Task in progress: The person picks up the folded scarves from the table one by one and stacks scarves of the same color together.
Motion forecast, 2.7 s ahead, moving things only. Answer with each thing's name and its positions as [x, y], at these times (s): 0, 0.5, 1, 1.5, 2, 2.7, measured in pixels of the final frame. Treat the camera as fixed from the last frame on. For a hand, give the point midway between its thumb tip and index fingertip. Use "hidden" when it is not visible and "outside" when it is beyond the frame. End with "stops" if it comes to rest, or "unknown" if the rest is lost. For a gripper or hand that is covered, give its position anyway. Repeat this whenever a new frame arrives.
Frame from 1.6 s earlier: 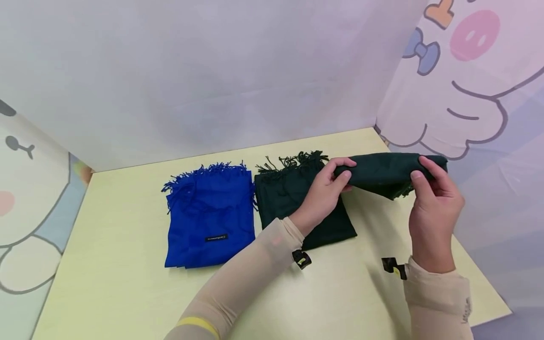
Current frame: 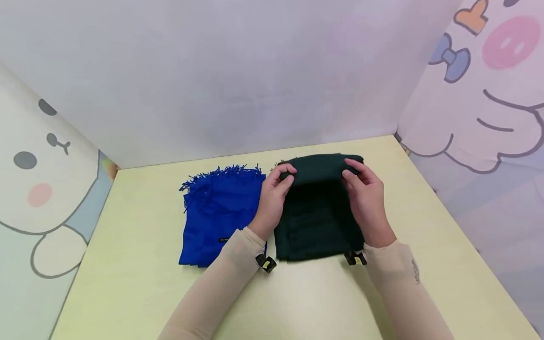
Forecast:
dark green folded fringed scarf: [319, 169] [320, 183] [321, 197] [319, 203] stops
left hand: [295, 171] [308, 197] [312, 229] [310, 240] stops
right hand: [349, 163] [357, 174] [358, 210] [356, 226] [355, 232] [352, 237]

